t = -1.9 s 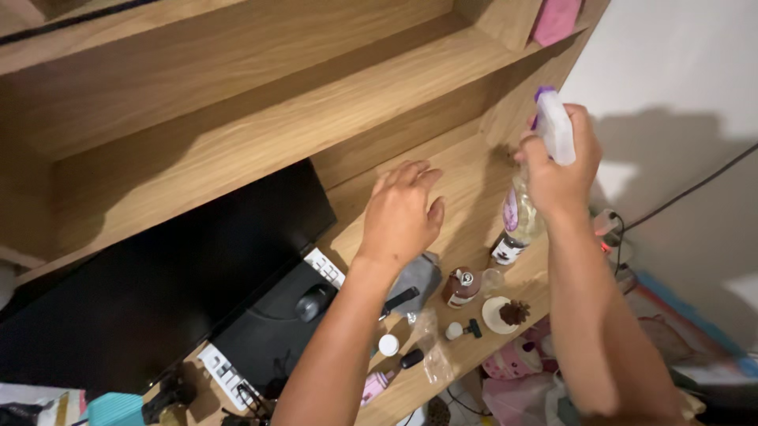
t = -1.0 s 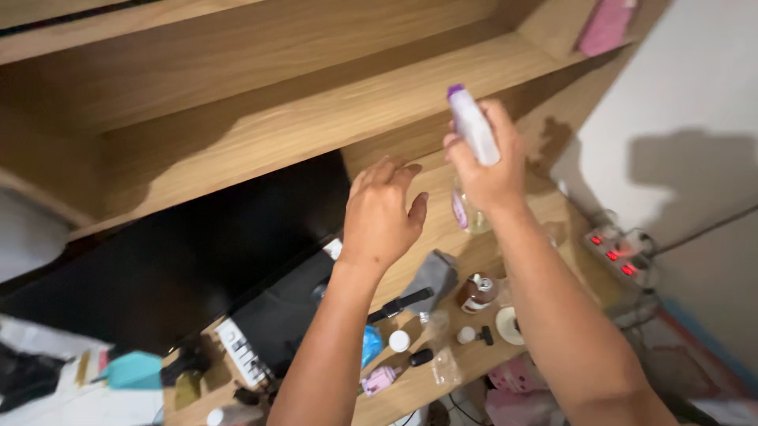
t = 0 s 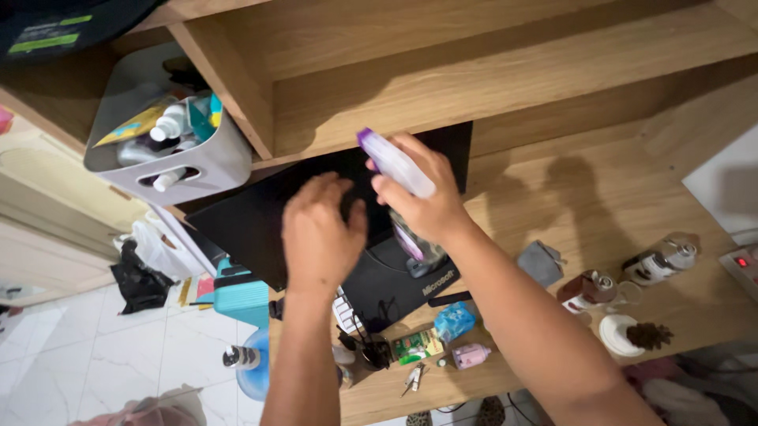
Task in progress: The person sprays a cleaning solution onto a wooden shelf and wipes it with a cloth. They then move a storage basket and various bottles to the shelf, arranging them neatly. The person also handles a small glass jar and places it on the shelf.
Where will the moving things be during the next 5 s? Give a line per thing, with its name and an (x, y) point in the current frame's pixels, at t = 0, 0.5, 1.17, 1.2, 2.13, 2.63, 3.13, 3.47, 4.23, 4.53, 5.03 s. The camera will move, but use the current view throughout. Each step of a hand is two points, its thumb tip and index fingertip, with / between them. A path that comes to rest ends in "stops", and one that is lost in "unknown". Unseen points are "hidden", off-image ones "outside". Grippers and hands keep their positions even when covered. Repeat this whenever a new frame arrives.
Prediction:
clear spray bottle with white and purple trigger: (407, 201) (584, 282) outside outside hidden hidden hidden hidden hidden hidden hidden
gray cleaning cloth: (539, 264) (539, 264) (539, 264) (539, 264) (539, 264) (539, 264) (539, 264) (539, 264) (539, 264) (533, 249) (531, 247)
left hand: (357, 202)/(346, 183) (551, 283)/(564, 259) outside outside unknown
right hand: (379, 179)/(374, 159) (565, 272)/(590, 229) outside outside unknown

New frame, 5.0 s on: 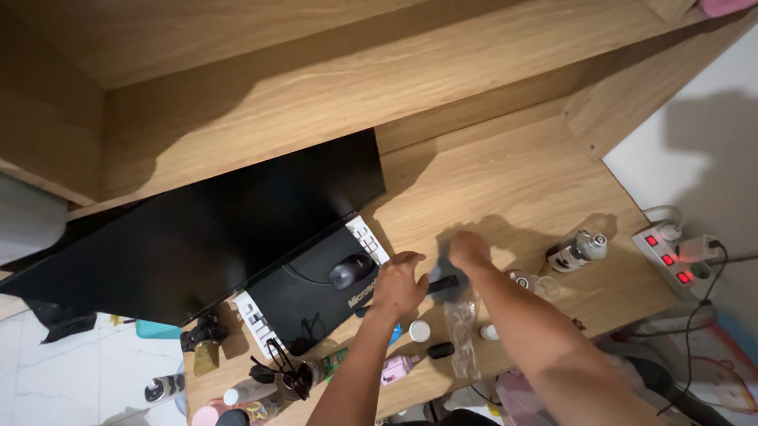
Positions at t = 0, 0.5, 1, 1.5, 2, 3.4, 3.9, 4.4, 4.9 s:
gray cleaning cloth: (450, 263) (453, 217) (508, 218) (669, 138) outside outside outside (467, 28) (510, 3)
left hand: (426, 276)/(423, 257) (431, 254)/(414, 214) (493, 225)/(500, 193) (612, 187)/(662, 153) (577, 113)/(598, 82) (492, 102)/(506, 72) (430, 109)/(434, 81) (408, 119)/(415, 95) (340, 139)/(343, 103)
right hand: (458, 250)/(460, 246) (471, 211)/(483, 177) (530, 237)/(525, 189) (671, 162)/(646, 132) (624, 32)/(634, 0) (572, 15)/outside (491, 2)/(504, 7) (422, 68)/(417, 35) (458, 17)/outside

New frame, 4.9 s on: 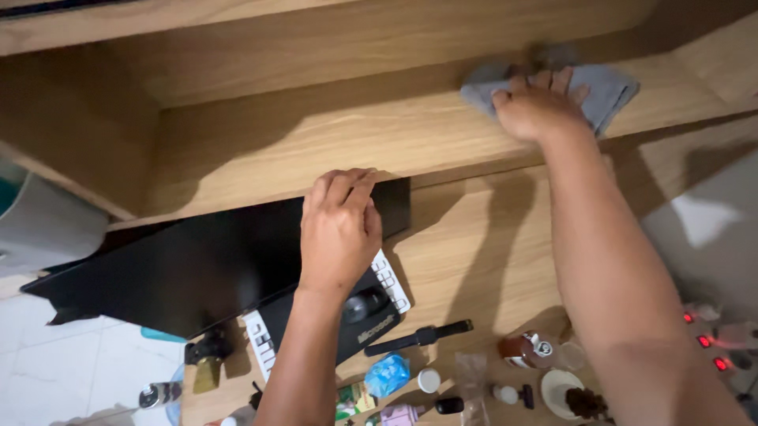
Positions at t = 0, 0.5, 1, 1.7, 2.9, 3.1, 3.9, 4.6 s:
gray cleaning cloth: (551, 92) (442, 81) (337, 118) (311, 114) (205, 154) (199, 165) (364, 153) (429, 147)
left hand: (366, 206)/(374, 174) (276, 218)/(275, 190) (235, 228)/(229, 195) (184, 259)/(168, 224) (165, 284)/(155, 252) (168, 283)/(158, 250) (287, 266)/(291, 261) (260, 262)/(264, 240)
right hand: (498, 92)/(514, 69) (393, 88)/(411, 57) (300, 137)/(307, 108) (269, 130)/(287, 108) (164, 194)/(187, 184) (167, 206)/(197, 206) (343, 189)/(327, 163) (390, 168)/(387, 139)

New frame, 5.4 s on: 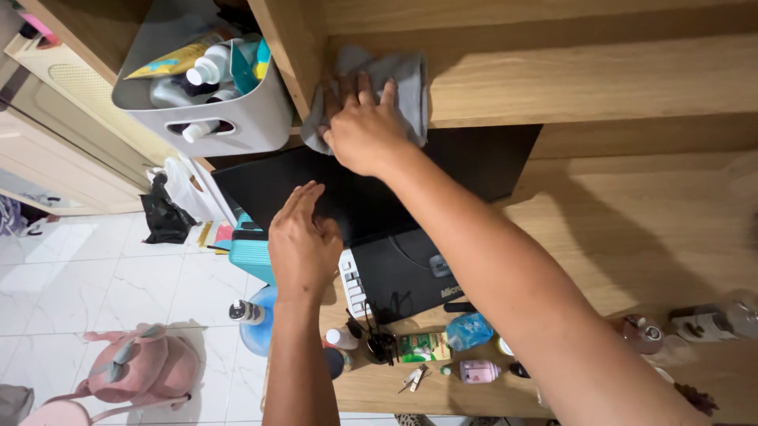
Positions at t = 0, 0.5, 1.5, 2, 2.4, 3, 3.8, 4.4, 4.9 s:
gray cleaning cloth: (370, 95) (372, 103) (375, 76) (331, 70) (284, 16) (274, 12) (260, 29) (313, 69) (354, 4)
left hand: (319, 221)/(318, 188) (329, 222)/(332, 190) (334, 214)/(335, 181) (323, 191)/(325, 161) (302, 191)/(305, 165) (315, 186)/(319, 159) (318, 165)/(322, 141) (325, 151)/(321, 117) (383, 105)/(351, 60)
right hand: (325, 133)/(343, 115) (346, 142)/(331, 126) (355, 99)/(371, 105) (342, 39)/(322, 62) outside (289, 11)/outside (276, 28)/(253, 23) (317, 49)/(316, 44) (342, 18)/outside

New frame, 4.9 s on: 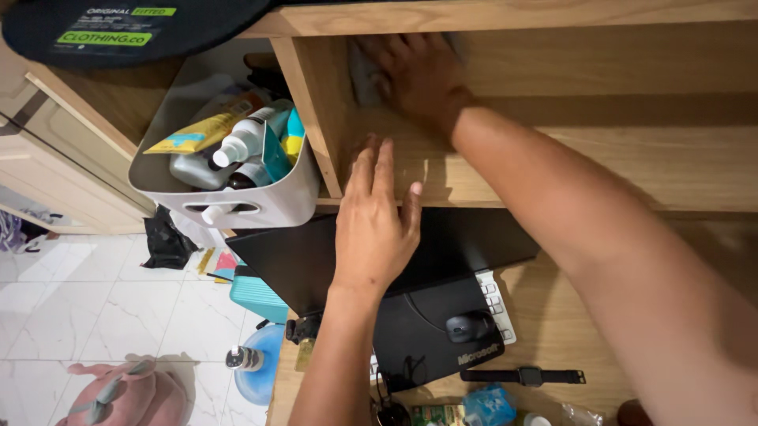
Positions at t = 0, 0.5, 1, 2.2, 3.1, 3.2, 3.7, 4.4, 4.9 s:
gray cleaning cloth: (385, 71) (452, 60) (589, 60) outside (739, 82) (703, 82) (518, 87) (388, 110) (578, 116)
left hand: (416, 185)/(386, 140) (468, 189)/(456, 138) (603, 197)/(610, 144) outside (606, 242)/(607, 198) (581, 238)/(578, 196) (447, 240)/(444, 199) (426, 247)/(418, 208) (568, 253)/(578, 210)
right hand: (372, 84)/(359, 34) (443, 71)/(447, 31) (588, 73)/(599, 30) outside (698, 84)/(757, 68) (657, 84)/(722, 67) (481, 103)/(535, 74) (378, 142)/(368, 128) (569, 143)/(563, 123)

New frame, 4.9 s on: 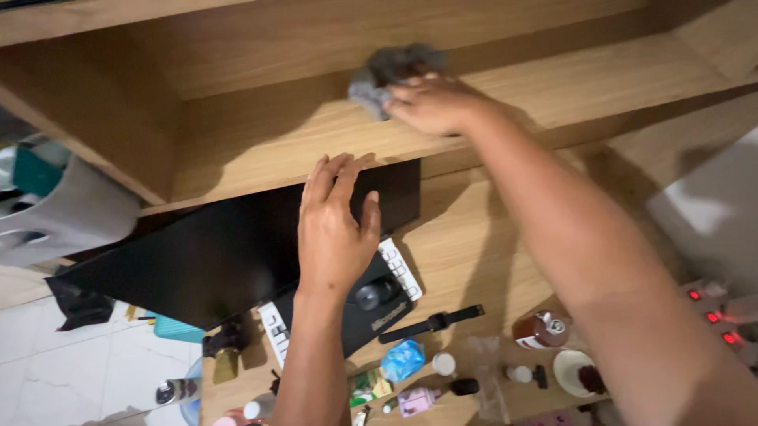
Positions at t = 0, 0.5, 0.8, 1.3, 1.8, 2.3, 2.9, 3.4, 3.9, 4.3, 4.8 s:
gray cleaning cloth: (391, 77) (644, 29) (672, 43) (458, 95) (209, 181) (397, 155) (705, 96) (658, 106) (453, 251) (450, 293) (469, 318)
left hand: (371, 196)/(365, 157) (491, 189)/(494, 158) (463, 204)/(459, 176) (346, 211)/(333, 182) (241, 244)/(228, 239) (356, 223)/(355, 198) (528, 222)/(541, 204) (487, 230)/(492, 211) (408, 303)/(411, 279) (385, 357)/(390, 334) (283, 339)/(276, 318)
right hand: (384, 102)/(388, 85) (623, 53)/(618, 49) (647, 64)/(649, 47) (434, 121)/(438, 98) (232, 211)/(209, 179) (405, 186)/(382, 156) (693, 134)/(681, 97) (640, 137)/(639, 105) (461, 255)/(454, 235) (459, 297)/(459, 278) (388, 289)/(388, 269)

